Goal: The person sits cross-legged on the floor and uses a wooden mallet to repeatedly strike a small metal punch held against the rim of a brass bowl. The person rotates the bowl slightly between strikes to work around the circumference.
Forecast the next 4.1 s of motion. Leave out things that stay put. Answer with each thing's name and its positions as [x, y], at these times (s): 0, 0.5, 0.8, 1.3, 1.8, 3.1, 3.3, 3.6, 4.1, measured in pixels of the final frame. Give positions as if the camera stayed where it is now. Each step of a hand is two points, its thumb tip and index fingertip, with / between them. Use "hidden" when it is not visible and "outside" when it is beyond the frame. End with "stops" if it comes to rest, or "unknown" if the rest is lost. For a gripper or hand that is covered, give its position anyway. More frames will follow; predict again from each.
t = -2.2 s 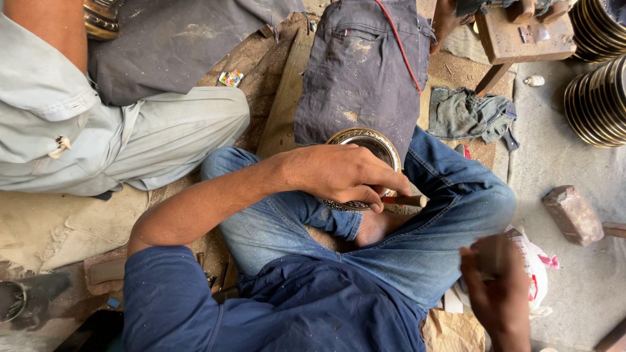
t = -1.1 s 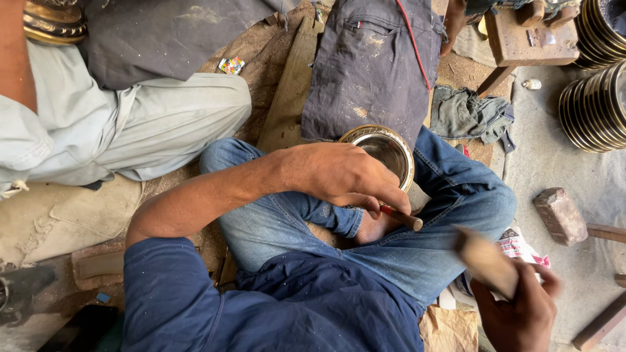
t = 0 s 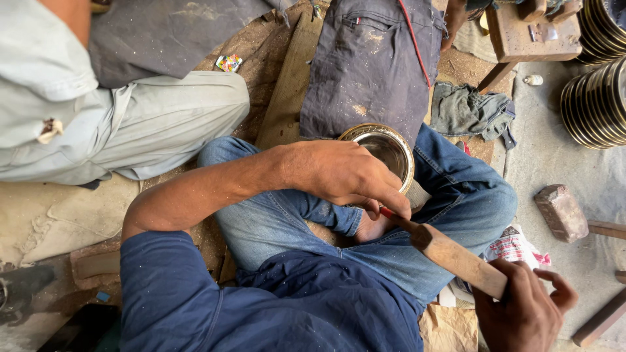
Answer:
wooden mallet stick: [462, 261] [494, 265] [473, 251] [498, 249] [464, 217] [451, 156] [467, 198] [457, 215] [483, 216]
metal punch with red tape: [396, 218] [401, 222] [404, 214] [405, 206] [317, 81] [304, 171] [320, 166] [353, 181] [368, 204]
left hand: [376, 223]/[407, 221] [375, 223]/[409, 221] [379, 219]/[415, 212] [382, 214]/[424, 204] [326, 98]/[333, 76] [325, 180]/[320, 171] [327, 186]/[329, 171] [368, 195]/[361, 176] [373, 204]/[375, 196]
right hand: [469, 273]/[498, 266] [470, 279]/[498, 259] [479, 272]/[500, 258] [461, 249]/[483, 237] [425, 233]/[429, 214] [426, 173]/[419, 146] [433, 218]/[436, 195] [425, 236]/[431, 231] [468, 245]/[490, 211]

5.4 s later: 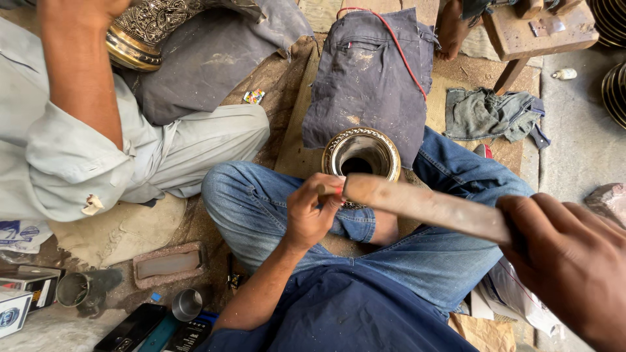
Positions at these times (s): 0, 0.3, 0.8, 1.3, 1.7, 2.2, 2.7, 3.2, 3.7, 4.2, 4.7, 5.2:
wooden mallet stick: [435, 209] [432, 198] [416, 208] [426, 207] [440, 177] [421, 194] [433, 202] [438, 173] [428, 183] [456, 170] [431, 150] [434, 170]
metal punch with red tape: [333, 191] [339, 196] [339, 193] [339, 191] [339, 189] [337, 185] [334, 181] [331, 177] [329, 175] [326, 173] [337, 173] [338, 177]
left hand: [351, 196]/[348, 187] [354, 197]/[349, 187] [353, 196]/[352, 183] [357, 199]/[357, 188] [351, 195]/[349, 183] [354, 192]/[352, 179] [354, 194]/[354, 176] [348, 185]/[348, 172] [352, 190]/[352, 176] [340, 179]/[343, 168] [347, 179]/[348, 164] [349, 184]/[356, 162]
right hand: [498, 238]/[503, 206] [496, 228]/[501, 192] [483, 231]/[493, 200] [501, 235]/[508, 208] [504, 217]/[506, 171] [483, 220]/[490, 186] [495, 230]/[502, 200] [492, 210]/[503, 167] [488, 224]/[500, 194] [499, 218]/[515, 182] [464, 206]/[469, 184] [493, 202]/[502, 169]

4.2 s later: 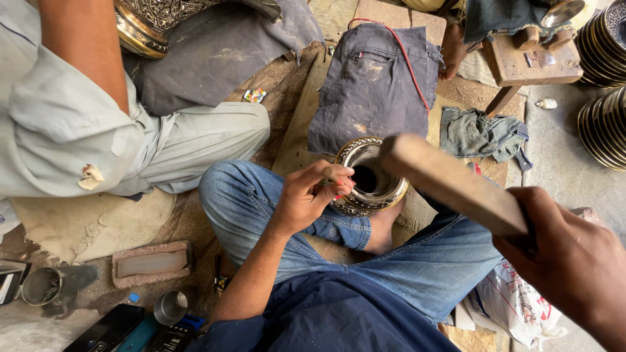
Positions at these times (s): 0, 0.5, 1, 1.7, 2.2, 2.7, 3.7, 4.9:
wooden mallet stick: [458, 188] [437, 166] [437, 186] [463, 169] [481, 131] [431, 185] [459, 169] [442, 185]
metal punch with red tape: [335, 181] [344, 181] [345, 185] [345, 176] [347, 173] [344, 179] [343, 168] [307, 155]
left hand: [348, 188]/[352, 177] [353, 188]/[356, 173] [356, 194]/[365, 172] [352, 185]/[361, 167] [354, 185]/[362, 166] [351, 187]/[360, 172] [350, 180]/[358, 161] [328, 164]/[325, 153]
right hand: [497, 237]/[513, 203] [467, 223]/[472, 202] [492, 221]/[503, 190] [501, 221]/[511, 175] [482, 218]/[494, 171] [496, 224]/[495, 175] [506, 203]/[510, 155] [496, 229]/[502, 197]

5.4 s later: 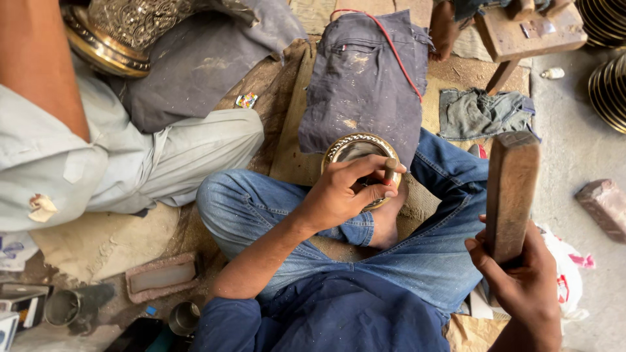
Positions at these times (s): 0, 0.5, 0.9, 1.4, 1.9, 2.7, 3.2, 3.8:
wooden mallet stick: [510, 200] [507, 213] [577, 219] [470, 218] [505, 216] [494, 215] [532, 188] [469, 183]
metal punch with red tape: [389, 174] [404, 179] [403, 179] [404, 183] [409, 184] [412, 184] [404, 167] [400, 171]
left hand: [393, 191]/[402, 166] [402, 190]/[409, 166] [402, 194]/[407, 168] [400, 195]/[412, 173] [398, 196]/[413, 174] [402, 198]/[419, 173] [401, 187]/[408, 156] [395, 186]/[406, 157]
right hand: [472, 249]/[490, 220] [495, 259]/[524, 236] [496, 251]/[522, 239] [501, 270]/[525, 236] [498, 272]/[521, 246] [495, 271]/[512, 250] [511, 239]/[543, 231] [493, 232]/[510, 210]

